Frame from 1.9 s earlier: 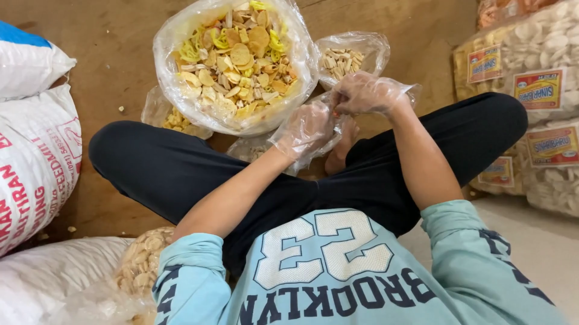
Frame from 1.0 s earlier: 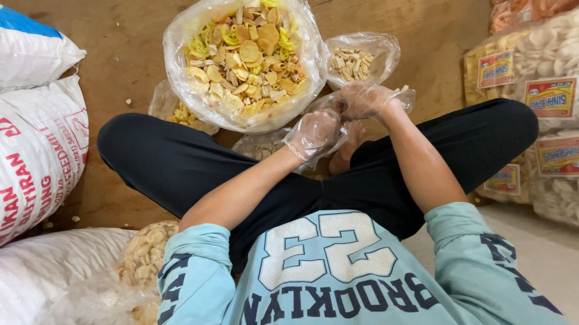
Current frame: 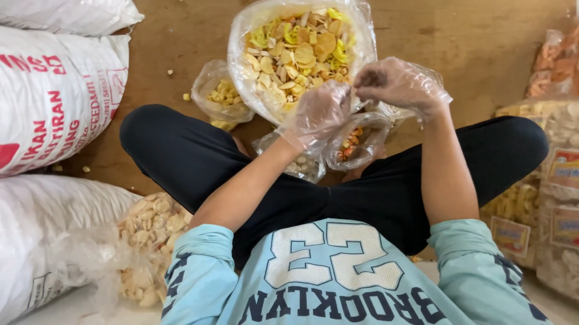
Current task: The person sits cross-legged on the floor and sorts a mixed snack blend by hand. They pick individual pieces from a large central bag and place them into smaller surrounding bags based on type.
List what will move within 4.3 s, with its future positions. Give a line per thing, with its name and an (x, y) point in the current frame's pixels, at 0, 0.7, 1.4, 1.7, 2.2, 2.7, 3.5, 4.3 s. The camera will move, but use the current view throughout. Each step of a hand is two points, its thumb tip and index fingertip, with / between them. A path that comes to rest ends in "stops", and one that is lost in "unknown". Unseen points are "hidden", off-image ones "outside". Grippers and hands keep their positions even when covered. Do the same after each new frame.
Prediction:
yellow-green lattice cracker: hidden hidden hidden (289, 38) (301, 51) (307, 69) (307, 101) (307, 101)
orange snack pieces: hidden hidden hidden hidden hidden (291, 50) (314, 37) hidden
left hand: (356, 106)/(354, 102) (282, 93)/(285, 85) (301, 88)/(302, 88) (297, 88)/(299, 88) (295, 59)/(279, 33) (300, 56)/(297, 43) (284, 53)/(298, 45) (312, 52)/(315, 60)
right hand: (356, 94)/(355, 95) (299, 30)/(287, 27) (297, 30)/(272, 16) (285, 45)/(281, 31) (284, 50)/(278, 51) (303, 67)/(292, 40) (318, 37)/(318, 33) (310, 63)/(311, 58)

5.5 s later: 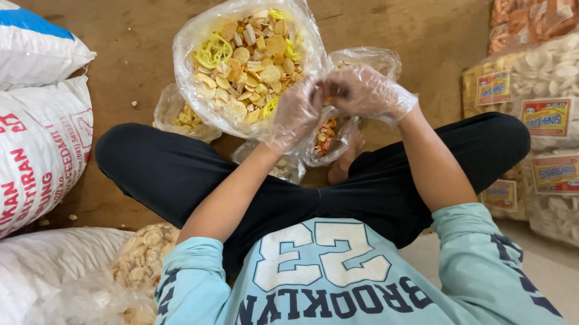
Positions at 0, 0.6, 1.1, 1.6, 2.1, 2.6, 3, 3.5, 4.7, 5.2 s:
left hand: (327, 89)/(328, 87) (333, 133)/(332, 127) (336, 135)/(332, 129) (301, 115)/(311, 111) (214, 74)/(221, 55) (220, 60)/(224, 61) (217, 62)/(225, 61) (209, 78)/(206, 67) (247, 156)/(245, 157) (254, 159)/(252, 160)
right hand: (331, 99)/(328, 98) (342, 142)/(339, 137) (335, 140)/(336, 132) (308, 99)/(310, 99) (239, 52)/(242, 56) (252, 48)/(268, 47) (251, 41)/(253, 48) (239, 51)/(241, 54) (248, 168)/(249, 157) (261, 161)/(260, 157)

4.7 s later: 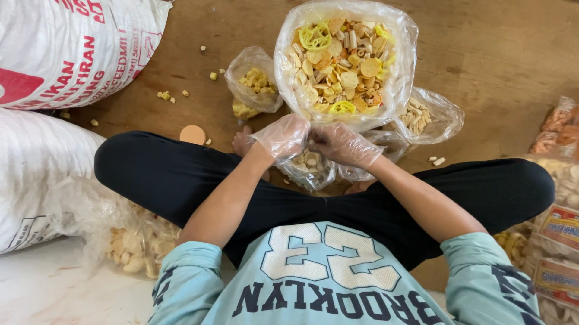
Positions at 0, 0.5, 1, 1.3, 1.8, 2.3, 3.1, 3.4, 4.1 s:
small yellow snack pieces: hidden hidden hidden hidden hidden hidden hidden (278, 46) (234, 44)
left hand: (302, 140)/(298, 140) (302, 146)/(299, 147) (308, 154)/(300, 146) (303, 153)/(300, 143) (330, 127)/(319, 130) (333, 91)/(333, 87) (318, 68)/(313, 71) (272, 65)/(274, 61) (231, 48)/(236, 53)
right hand: (305, 151)/(309, 142) (309, 151)/(309, 147) (306, 158)/(309, 152) (308, 158)/(311, 153) (334, 127)/(336, 126) (340, 92)/(339, 81) (328, 68)/(329, 59) (278, 50)/(277, 41) (234, 41)/(232, 42)

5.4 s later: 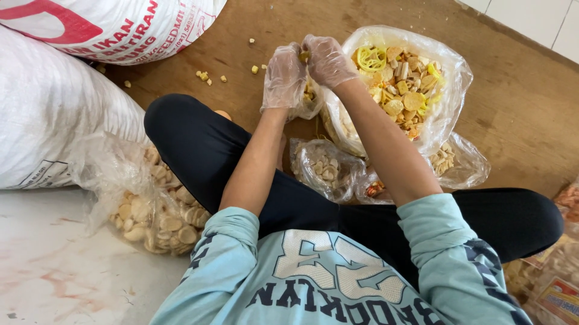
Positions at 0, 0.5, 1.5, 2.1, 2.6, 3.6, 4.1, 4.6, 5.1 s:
small yellow snack piece: hidden hidden hidden hidden hidden hidden (428, 110) (465, 97) (437, 106)
left hand: (295, 59)/(301, 61) (293, 58)/(296, 62) (392, 98)/(406, 86) (396, 91)/(388, 98) (394, 95)/(380, 104) (389, 105)/(408, 83) (386, 95)/(402, 79) (397, 88)/(404, 78) (391, 87)/(395, 89)
right hand: (308, 55)/(304, 53) (318, 56)/(308, 53) (433, 102)/(423, 93) (428, 113)/(414, 93) (410, 116)/(408, 115) (409, 108)/(410, 109) (420, 115)/(415, 105) (459, 96)/(460, 92) (440, 117)/(433, 110)

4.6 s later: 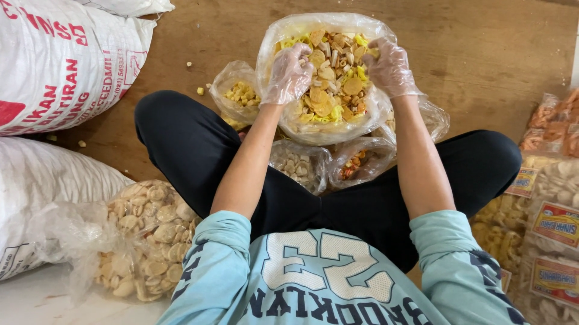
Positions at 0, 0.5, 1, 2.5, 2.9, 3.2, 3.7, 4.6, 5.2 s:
small yellow snack piece: (373, 52) (356, 68) hidden hidden hidden (321, 60) (250, 57) hidden hidden
left hand: (306, 64)/(311, 52) (303, 65)/(308, 64) (322, 93)/(320, 99) (328, 81)/(328, 88) (317, 70)/(320, 58) (301, 69)/(310, 53) (218, 63)/(225, 64) (208, 69)/(203, 76) (243, 44)/(240, 53)
right hand: (367, 53)/(367, 49) (362, 78)/(355, 73) (351, 90)/(352, 90) (332, 74)/(327, 76) (334, 62)/(330, 65) (322, 66)/(320, 56) (250, 62)/(250, 63) (219, 54)/(225, 61) (274, 44)/(273, 42)

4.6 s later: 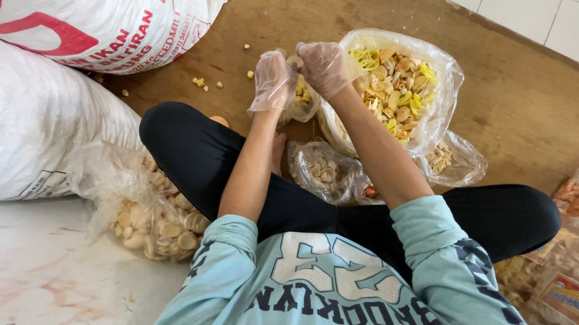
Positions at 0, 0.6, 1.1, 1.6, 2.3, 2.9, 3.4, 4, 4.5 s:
left hand: (290, 64)/(283, 69) (344, 53)/(335, 59) (395, 96)/(395, 85) (388, 106)/(383, 106) (370, 88)/(388, 78) (385, 99)/(389, 98) (389, 89)/(399, 91) (444, 115)/(445, 112) (495, 139)/(497, 152)
right hand: (304, 53)/(309, 61) (373, 61)/(373, 58) (425, 110)/(422, 108) (391, 111)/(401, 106) (405, 104)/(403, 110) (423, 110)/(410, 106) (439, 100)/(436, 106) (436, 114)/(432, 113) (512, 153)/(510, 153)

